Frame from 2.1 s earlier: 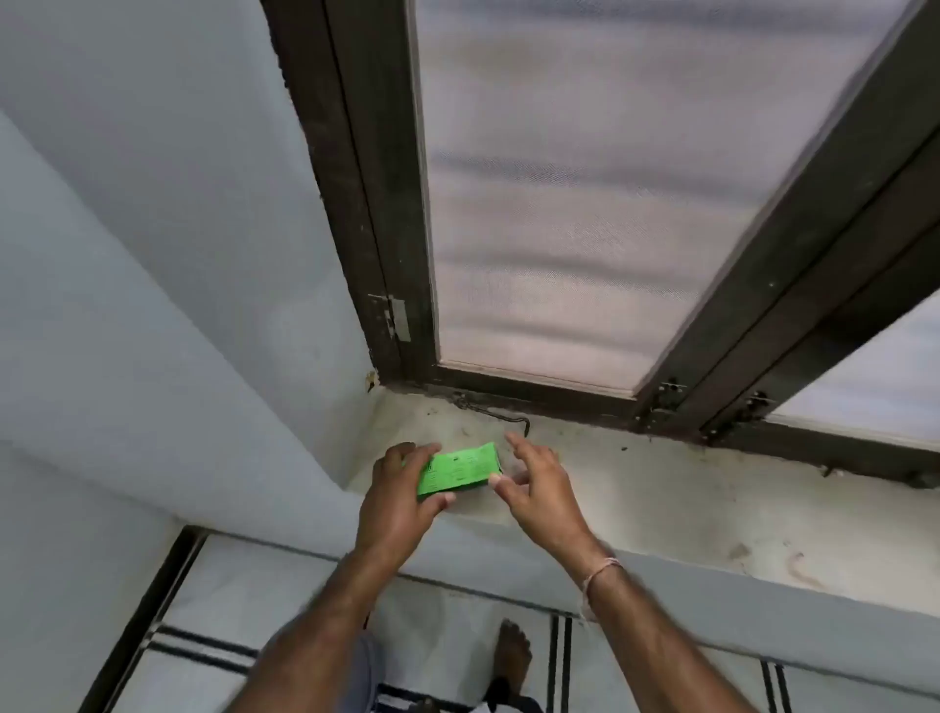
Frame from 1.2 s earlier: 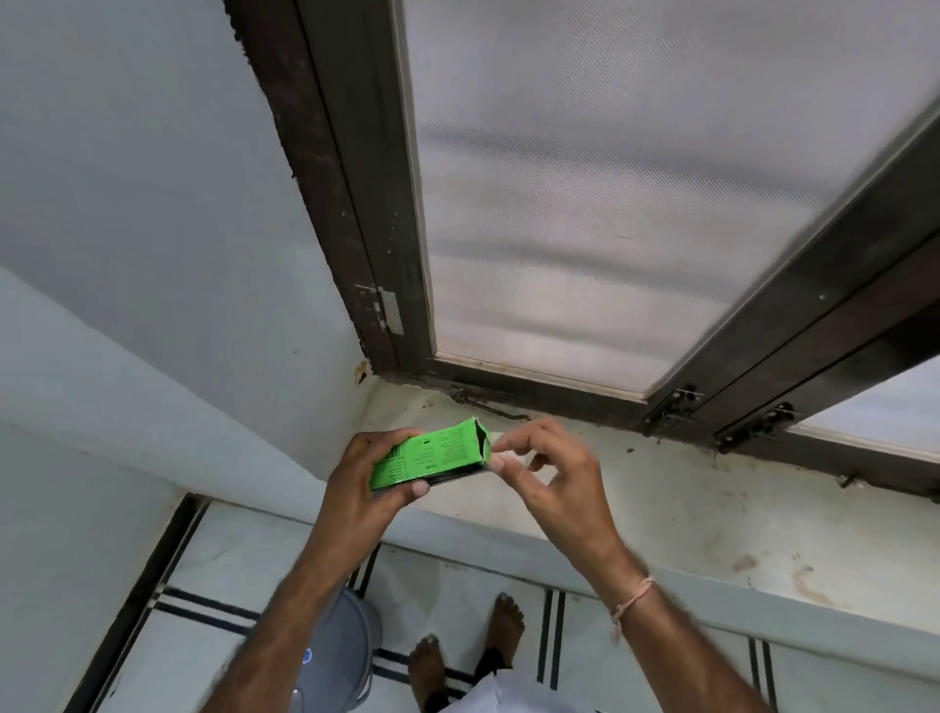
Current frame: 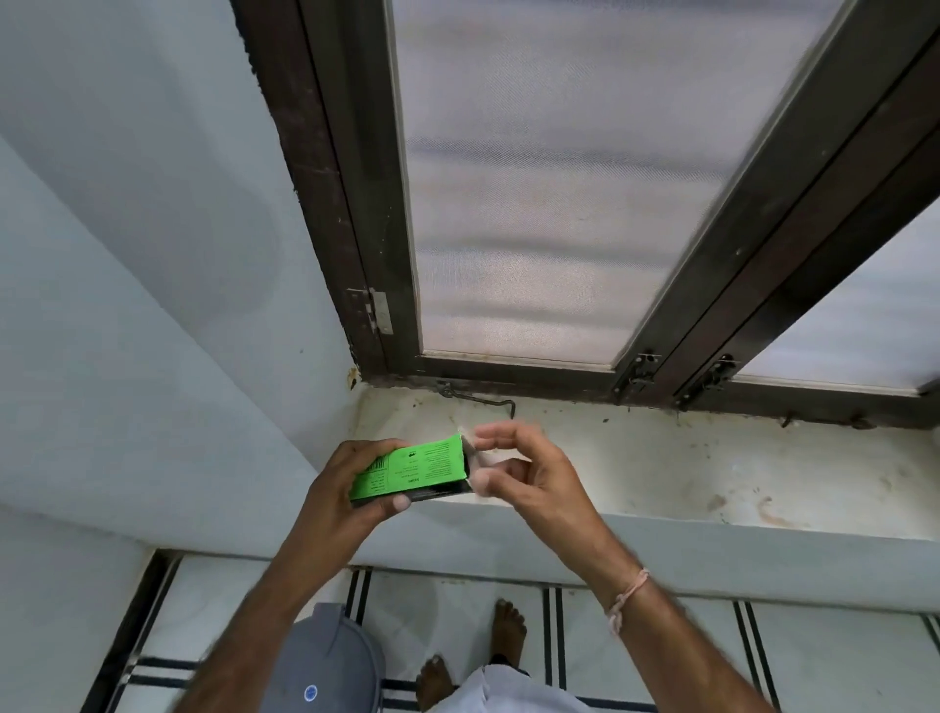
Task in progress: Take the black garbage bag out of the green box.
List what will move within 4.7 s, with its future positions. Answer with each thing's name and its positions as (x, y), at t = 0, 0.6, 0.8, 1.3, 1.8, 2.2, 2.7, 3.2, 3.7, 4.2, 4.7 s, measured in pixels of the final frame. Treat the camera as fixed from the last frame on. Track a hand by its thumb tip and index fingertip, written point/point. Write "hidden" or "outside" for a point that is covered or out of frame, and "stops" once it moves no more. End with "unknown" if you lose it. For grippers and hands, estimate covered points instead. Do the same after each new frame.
green cardboard box: (411, 470) (417, 491) (419, 484) (434, 471) (444, 435) (432, 431) stops
roll of black garbage bags: hidden (475, 490) (480, 478) (501, 469) (544, 418) (493, 417) (498, 455) (473, 478) (436, 511) (415, 526) (407, 528)
black garbage bag: hidden hidden hidden hidden hidden hidden hidden (505, 451) (482, 489) (469, 505) (464, 508)
left hand: (407, 500)/(406, 447) (406, 524)/(416, 471) (413, 514)/(415, 459) (426, 498)/(427, 447) (434, 459)/(435, 414) (469, 403)/(460, 400) (476, 425)/(490, 415) (464, 426)/(486, 430) (428, 445)/(452, 447) (410, 456)/(437, 458) (402, 465)/(432, 462)
right hand: (472, 477)/(477, 442) (479, 477)/(475, 476) (488, 469)/(488, 471) (500, 463)/(513, 446) (573, 424)/(567, 412) (517, 431)/(515, 412) (501, 408)/(495, 418) (518, 400)/(500, 401) (480, 433)/(474, 446) (475, 441)/(466, 454) (468, 449)/(465, 462)

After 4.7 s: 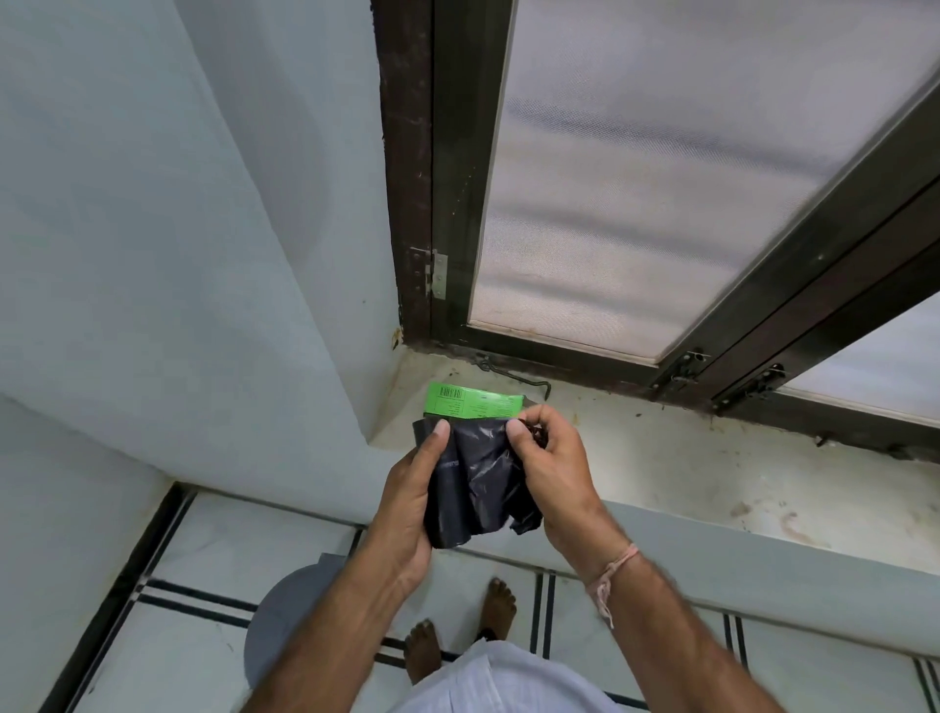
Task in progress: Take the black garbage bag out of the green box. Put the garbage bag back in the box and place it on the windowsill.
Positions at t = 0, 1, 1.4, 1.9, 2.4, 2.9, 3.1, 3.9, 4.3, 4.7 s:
green cardboard box: (473, 403) (473, 403) (473, 403) (473, 403) (473, 403) (473, 403) (473, 403) (483, 410) (493, 407) (516, 411)
roll of black garbage bags: (445, 487) (452, 482) (453, 481) (467, 486) (459, 478) (453, 467) (482, 447) (587, 404) (578, 421) (584, 407)
black garbage bag: (499, 476) (504, 476) (507, 465) (517, 482) (522, 480) (576, 488) (557, 503) (632, 480) (639, 484) (633, 467)
left hand: (448, 426)/(473, 428) (450, 417)/(481, 424) (451, 414)/(482, 419) (473, 417)/(498, 431) (438, 420)/(468, 441) (445, 408)/(457, 429) (457, 399)/(485, 407) (500, 453)/(486, 391) (504, 431)/(499, 387) (516, 434)/(511, 390)
right hand: (510, 421)/(505, 433) (491, 422)/(488, 432) (503, 403)/(482, 414) (499, 423)/(495, 448) (532, 414)/(523, 436) (571, 387)/(557, 420) (526, 416)/(517, 440) (612, 407)/(602, 393) (604, 411)/(589, 410) (595, 405)/(587, 392)

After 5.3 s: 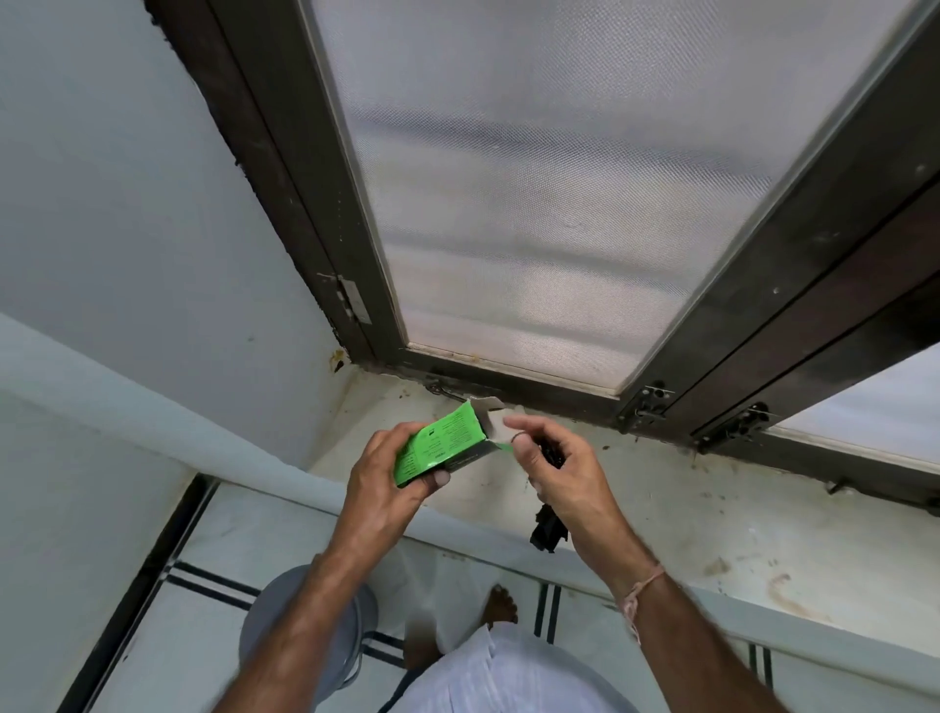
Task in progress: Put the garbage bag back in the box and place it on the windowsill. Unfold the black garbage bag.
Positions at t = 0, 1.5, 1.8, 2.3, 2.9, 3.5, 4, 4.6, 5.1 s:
green cardboard box: (442, 444) (378, 483) (380, 492) (369, 512) (369, 515) (371, 508) (394, 485) (409, 453) (410, 455)
black garbage bag: (551, 522) (521, 577) (501, 577) (490, 581) (484, 581) (453, 497) (464, 566) (492, 550) (321, 610)
left hand: (449, 472)/(433, 426) (381, 515)/(378, 457) (378, 527)/(380, 467) (368, 546)/(373, 489) (363, 551)/(372, 489) (364, 543)/(373, 483) (390, 515)/(389, 463) (411, 489)/(383, 427) (317, 548)/(342, 541)
right hand: (514, 439)/(504, 423) (478, 476)/(464, 448) (448, 492)/(445, 461) (416, 516)/(436, 513) (434, 507)/(436, 517) (420, 488)/(426, 499) (441, 485)/(440, 473) (471, 464)/(469, 468) (322, 507)/(276, 540)

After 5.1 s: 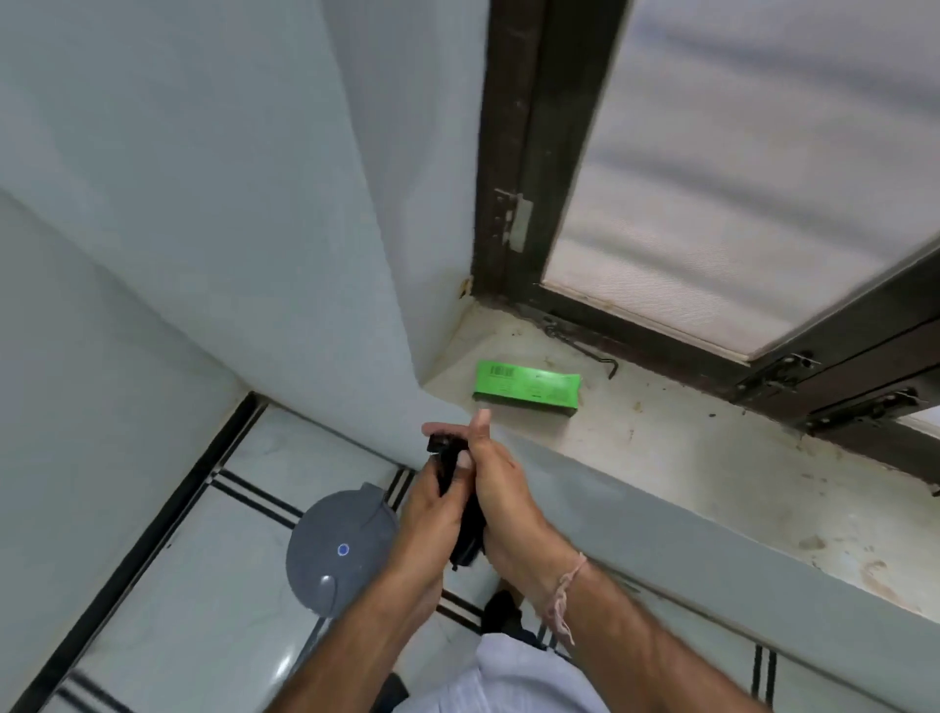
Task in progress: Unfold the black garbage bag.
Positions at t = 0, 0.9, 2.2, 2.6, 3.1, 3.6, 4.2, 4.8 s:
black garbage bag: (464, 503) outside outside outside outside outside outside outside
left hand: (466, 448)/(479, 449) outside outside outside outside outside outside outside
right hand: (475, 412)/(425, 434) outside outside outside outside outside outside outside

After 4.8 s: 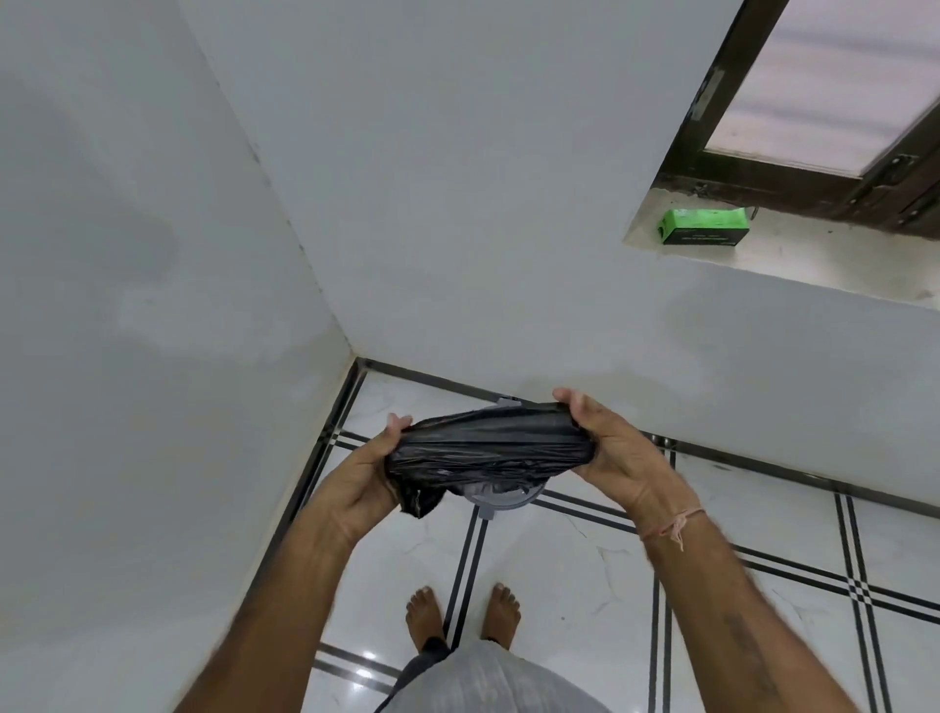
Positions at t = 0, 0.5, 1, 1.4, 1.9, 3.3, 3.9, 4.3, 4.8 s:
black garbage bag: (489, 448) (486, 458) (495, 452) (496, 468) (495, 450) (489, 388) (478, 441) (454, 448) (450, 430)
left hand: (406, 420)/(423, 430) (403, 424)/(430, 440) (402, 438)/(426, 449) (429, 453)/(431, 458) (383, 420)/(407, 434) (477, 414)/(427, 370) (434, 449)/(413, 402) (382, 430)/(382, 408) (376, 415)/(369, 379)
right hand: (565, 394)/(551, 399) (552, 414)/(534, 417) (552, 406)/(540, 401) (584, 394)/(571, 392) (582, 398)/(577, 392) (522, 378)/(526, 380) (532, 389)/(536, 398) (518, 389)/(506, 411) (515, 369)/(495, 392)

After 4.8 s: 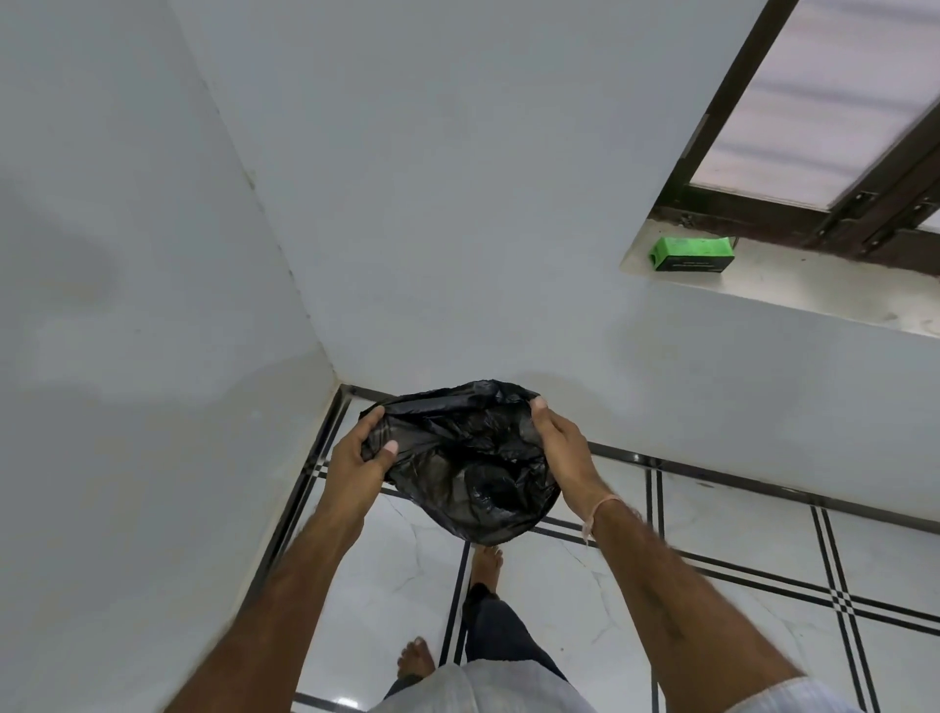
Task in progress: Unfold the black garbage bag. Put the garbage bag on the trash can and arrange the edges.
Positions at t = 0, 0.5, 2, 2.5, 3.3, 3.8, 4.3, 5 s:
black garbage bag: (468, 457) (489, 442) (491, 475) (495, 478) (496, 458) (494, 466) stops
left hand: (392, 444)/(382, 407) (430, 438)/(407, 394) (471, 455)/(459, 440) (472, 449)/(468, 455) (469, 423)/(465, 435) (448, 453)/(454, 454) (451, 457)/(454, 463) (445, 479)/(444, 476)
right hand: (534, 394)/(510, 417) (557, 392)/(532, 413) (521, 459)/(528, 451) (523, 457)/(530, 449) (531, 433)/(530, 453) (538, 461)/(530, 473) (538, 464)/(530, 479) (538, 495)/(547, 486)

